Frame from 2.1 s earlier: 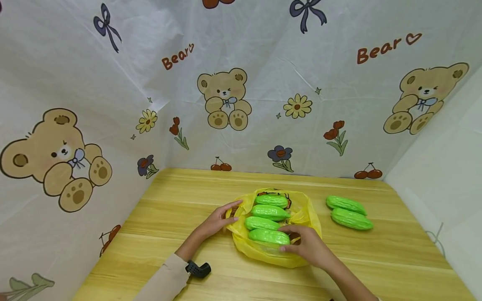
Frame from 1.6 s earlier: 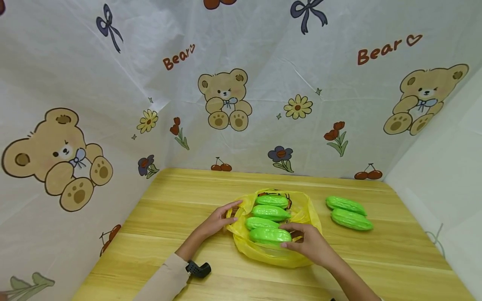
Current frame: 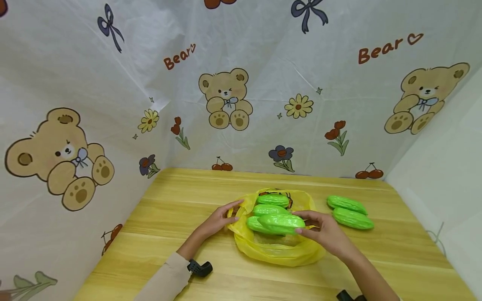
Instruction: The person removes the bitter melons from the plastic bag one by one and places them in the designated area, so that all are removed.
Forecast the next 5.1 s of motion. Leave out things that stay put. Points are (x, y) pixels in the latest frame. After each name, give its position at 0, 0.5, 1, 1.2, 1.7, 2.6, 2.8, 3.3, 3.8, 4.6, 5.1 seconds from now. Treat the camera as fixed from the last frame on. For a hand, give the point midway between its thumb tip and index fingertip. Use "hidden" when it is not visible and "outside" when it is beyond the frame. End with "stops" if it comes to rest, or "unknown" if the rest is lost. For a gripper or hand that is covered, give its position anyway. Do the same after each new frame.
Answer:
green bitter melon: (282, 223) (291, 222) (304, 223) (310, 222) (321, 226) (342, 230) (345, 231) (351, 235) (354, 238) (353, 242) (353, 238)
right hand: (298, 221) (306, 221) (321, 220) (328, 220) (339, 223) (362, 230) (365, 231) (371, 236) (375, 239) stops

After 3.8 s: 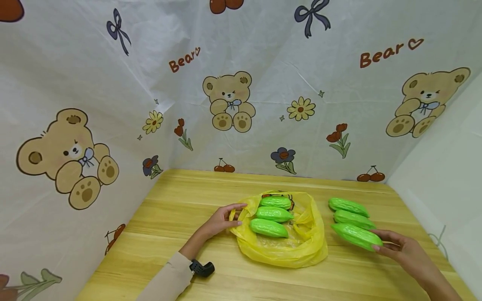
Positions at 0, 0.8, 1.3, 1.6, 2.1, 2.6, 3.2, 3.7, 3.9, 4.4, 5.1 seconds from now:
right hand: (377, 241) (376, 242) (377, 240) (376, 237) (379, 233) (362, 221) (332, 224) (320, 224) (314, 225) (304, 225) (296, 226)

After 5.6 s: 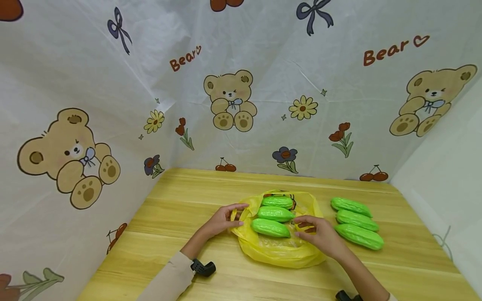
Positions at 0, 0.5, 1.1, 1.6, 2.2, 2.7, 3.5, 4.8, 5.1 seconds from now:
green bitter melon: (271, 228) (271, 228) (271, 228) (271, 228) (271, 228) (270, 228) (270, 228) (301, 212) (314, 209)
right hand: (297, 228) (296, 229) (295, 231) (291, 230) (285, 230) (281, 231) (277, 230) (311, 214) (325, 212)

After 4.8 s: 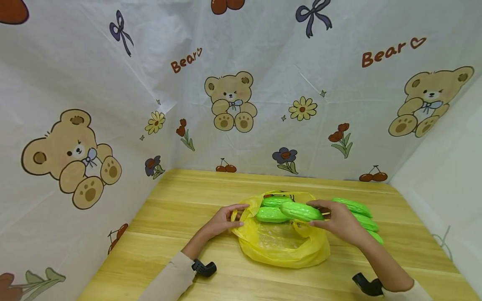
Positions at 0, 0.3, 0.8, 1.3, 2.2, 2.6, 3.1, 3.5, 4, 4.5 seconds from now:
green bitter melon: (301, 212) (314, 209) (331, 208) (349, 206) (377, 205) (386, 209) (387, 214) (386, 216) (385, 219) (385, 220)
right hand: (311, 214) (324, 212) (341, 212) (359, 210) (389, 209) (398, 213) (402, 217) (401, 220) (398, 223) (397, 224)

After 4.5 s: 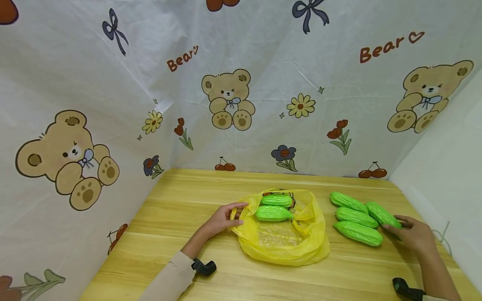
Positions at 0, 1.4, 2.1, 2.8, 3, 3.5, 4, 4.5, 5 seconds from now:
right hand: (396, 220) (366, 199) (328, 201) (299, 205) (295, 205) (289, 205) (288, 208) (287, 213) (285, 214)

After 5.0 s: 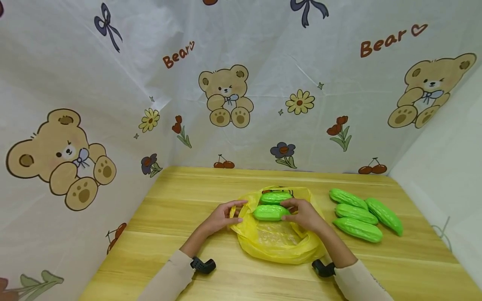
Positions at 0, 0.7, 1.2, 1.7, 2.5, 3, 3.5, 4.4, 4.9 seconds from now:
green bitter melon: (271, 212) (271, 214) (272, 215) (271, 215) (277, 208) (281, 204) (284, 202) (308, 205) (324, 210)
right hand: (284, 212) (283, 216) (281, 217) (281, 217) (287, 209) (292, 204) (296, 202) (320, 206) (337, 211)

